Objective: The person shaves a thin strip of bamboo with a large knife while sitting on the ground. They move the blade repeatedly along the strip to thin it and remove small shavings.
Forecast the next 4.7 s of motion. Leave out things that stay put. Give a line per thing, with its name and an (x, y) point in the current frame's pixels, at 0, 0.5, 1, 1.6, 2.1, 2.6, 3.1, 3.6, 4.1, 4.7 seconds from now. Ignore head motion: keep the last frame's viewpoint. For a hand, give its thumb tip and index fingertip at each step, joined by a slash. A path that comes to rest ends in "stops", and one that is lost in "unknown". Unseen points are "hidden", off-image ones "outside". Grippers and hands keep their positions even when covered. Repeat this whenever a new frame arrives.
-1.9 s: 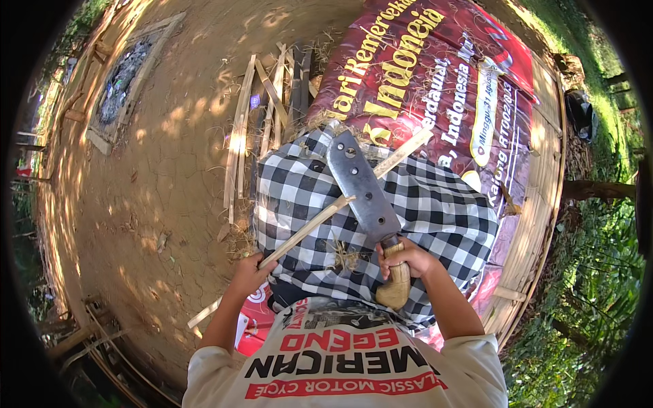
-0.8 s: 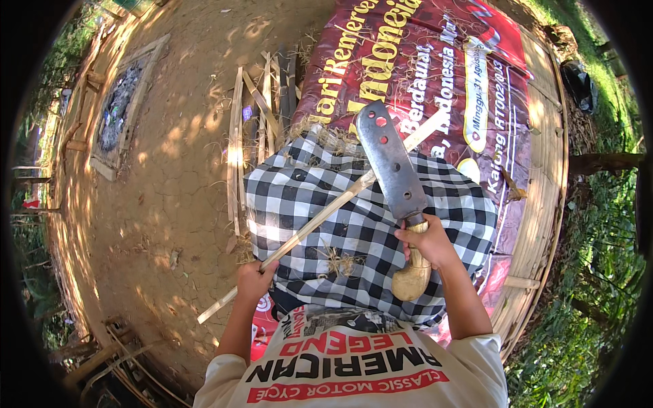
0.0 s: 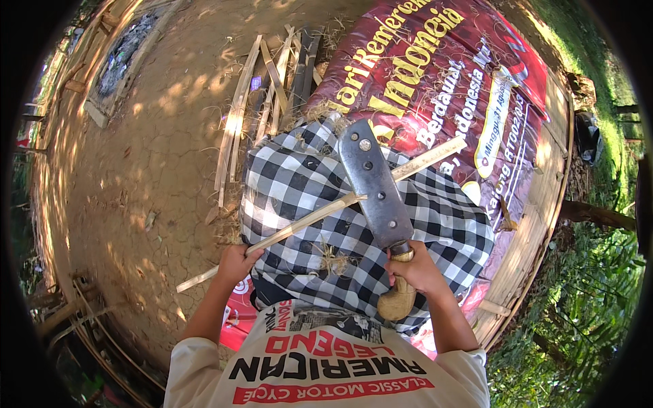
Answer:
large knife with perforated blade and wooden handle: (385, 209) (388, 210) (363, 205) (376, 201) (379, 197) (397, 192) (367, 206) (379, 192) (363, 212) (340, 233)
long thin bamboo strip: (323, 212) (326, 214) (329, 197) (324, 211) (323, 212) (323, 205) (315, 205) (313, 196) (309, 200) (319, 192)
right hand: (389, 266)/(393, 256) (384, 272)/(388, 261) (363, 275)/(365, 263) (372, 261)/(378, 253) (380, 260)/(385, 249) (380, 252)/(383, 242) (370, 265)/(372, 254) (374, 258)/(377, 251) (372, 271)/(372, 261) (366, 281)/(368, 274)

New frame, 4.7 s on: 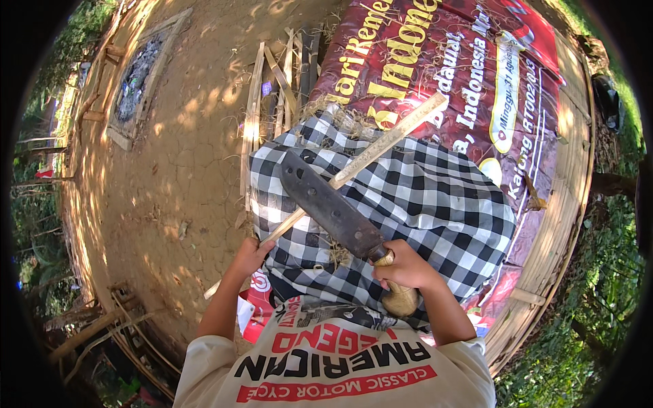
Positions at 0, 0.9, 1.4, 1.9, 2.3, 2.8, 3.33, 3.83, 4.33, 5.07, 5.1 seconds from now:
large knife with perforated blade and wooden handle: (347, 224) (445, 178) (372, 156) (347, 157) (368, 153) (363, 153) (354, 149) (457, 76) (344, 136) (337, 144) (338, 142)
long thin bamboo strip: (332, 186) (320, 190) (327, 194) (313, 198) (314, 198) (312, 186) (299, 188) (297, 167) (288, 180) stops
left hand: (273, 241)/(259, 256) (272, 245)/(263, 255) (275, 236)/(267, 256) (279, 240)/(272, 256) (281, 241)/(273, 257) (277, 235)/(267, 254) (271, 237)/(263, 255) (262, 239)/(258, 257) (261, 239)/(257, 254) stops
right hand: (376, 273)/(377, 266) (416, 223)/(421, 216) (414, 225)/(420, 203) (392, 170)/(390, 162) (414, 149)/(414, 145) (400, 170)/(401, 157) (391, 148)/(392, 143) (464, 120)/(471, 117) (381, 150)/(381, 140) (375, 149)/(375, 140) (374, 150)/(374, 140)

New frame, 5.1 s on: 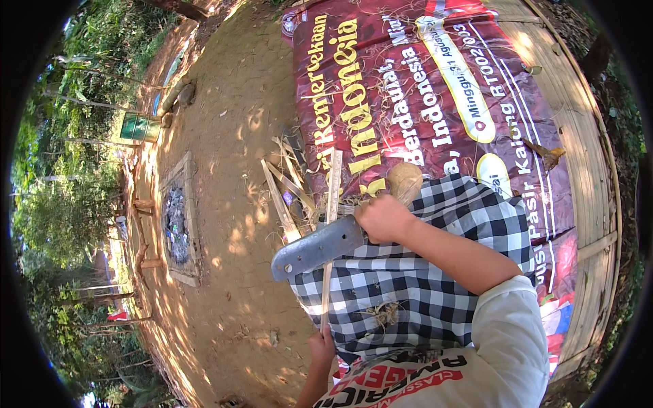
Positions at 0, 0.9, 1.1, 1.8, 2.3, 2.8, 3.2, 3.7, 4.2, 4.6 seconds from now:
large knife with perforated blade and wooden handle: (342, 237) (367, 144) (393, 140) (333, 206) (371, 154) (368, 150) (358, 150) (353, 159) (365, 161) (372, 153)
long thin bamboo strip: (328, 273) (333, 263) (337, 267) (331, 280) (336, 281) (335, 278) (338, 277) (345, 281) (345, 281) (350, 276)
left hand: (326, 326)/(328, 338) (328, 323)/(329, 334) (329, 322)/(329, 333) (328, 327)/(330, 332) (332, 329)/(330, 330) (332, 326)/(334, 328) (335, 326)/(334, 335) (339, 327)/(337, 335) (337, 323)/(339, 328) (337, 320)/(338, 327)
right hand: (373, 226)/(369, 218) (395, 171)/(403, 162) (406, 170)/(411, 162) (387, 219)/(376, 193) (400, 172)/(404, 156) (393, 180)/(399, 166) (383, 193)/(385, 185) (379, 200)/(380, 196) (381, 183)/(386, 183) (387, 191)/(392, 187)

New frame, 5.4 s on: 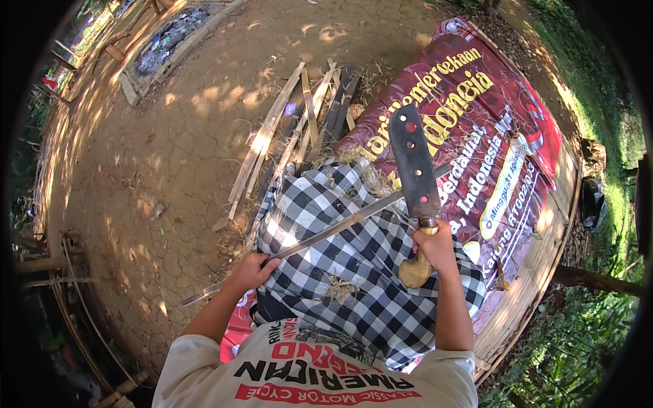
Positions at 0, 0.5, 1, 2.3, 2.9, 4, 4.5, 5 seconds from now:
large knife with perforated blade and wooden handle: (420, 189) (424, 189) (417, 190) (395, 206) (365, 216) (357, 207) (473, 174) (464, 166)
long thin bamboo strip: (321, 236) (328, 235) (330, 235) (322, 231) (322, 224) (316, 223) (323, 220) (318, 217)
right hand: (414, 232)/(417, 229) (414, 237)/(419, 235) (407, 241)/(411, 239) (392, 252)/(396, 249) (363, 263)/(365, 257) (390, 232)/(397, 222) (468, 211)/(470, 213) (451, 212)/(456, 209)

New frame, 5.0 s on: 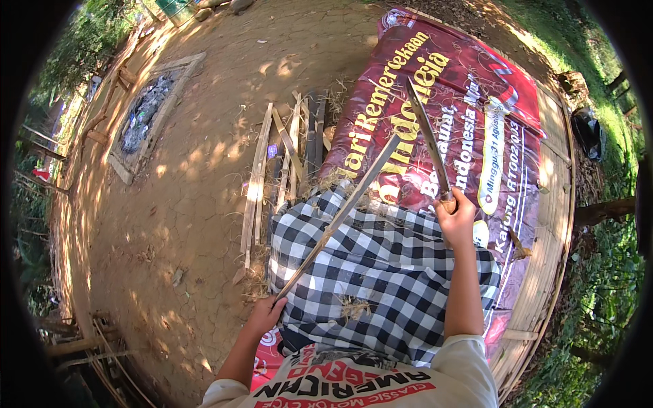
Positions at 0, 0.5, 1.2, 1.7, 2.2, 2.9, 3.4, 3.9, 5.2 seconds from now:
large knife with perforated blade and wooden handle: (436, 153) (388, 192) (365, 232) (343, 258) (357, 232) (420, 195) (417, 193) (445, 171) (398, 198)
long thin bamboo strip: (318, 246) (329, 249) (329, 257) (334, 249) (322, 257) (325, 247) (312, 240) (302, 230) (301, 245)
left hand: (285, 301)/(282, 305) (285, 300)/(282, 301) (286, 299)/(285, 300) (285, 299)/(284, 300) (287, 299)/(283, 301) (286, 300)/(284, 302) (280, 295)/(275, 305) (274, 292)/(271, 299) (282, 289)/(275, 295)
right hand: (438, 202)/(442, 197) (396, 228)/(399, 234) (383, 268)/(388, 267) (364, 286)/(372, 279) (387, 251)/(394, 237) (440, 224)/(447, 219) (433, 220)/(439, 211) (450, 206)/(457, 200) (420, 227)/(426, 207)

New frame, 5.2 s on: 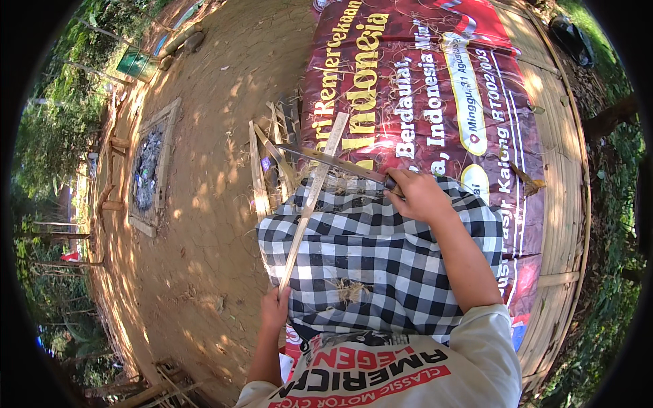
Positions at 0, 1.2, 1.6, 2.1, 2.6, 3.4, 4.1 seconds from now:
large knife with perforated blade and wooden handle: (357, 171) (358, 168) (363, 146) (392, 122) (380, 133) (378, 130) (441, 134)
long thin bamboo strip: (296, 243) (303, 249) (307, 239) (180, 178) (113, 256) (284, 223) (329, 201)
left hand: (288, 288)/(285, 295) (298, 277)/(291, 287) (302, 262)/(295, 274) (187, 183)/(200, 199) (49, 250)/(62, 243) (261, 223)/(284, 193) (308, 193)/(329, 168)
right hand: (390, 194)/(391, 171) (394, 191)/(396, 170) (398, 180)/(404, 159) (411, 162)/(421, 145) (407, 170)/(415, 149) (393, 176)/(405, 167) (426, 151)/(417, 157)

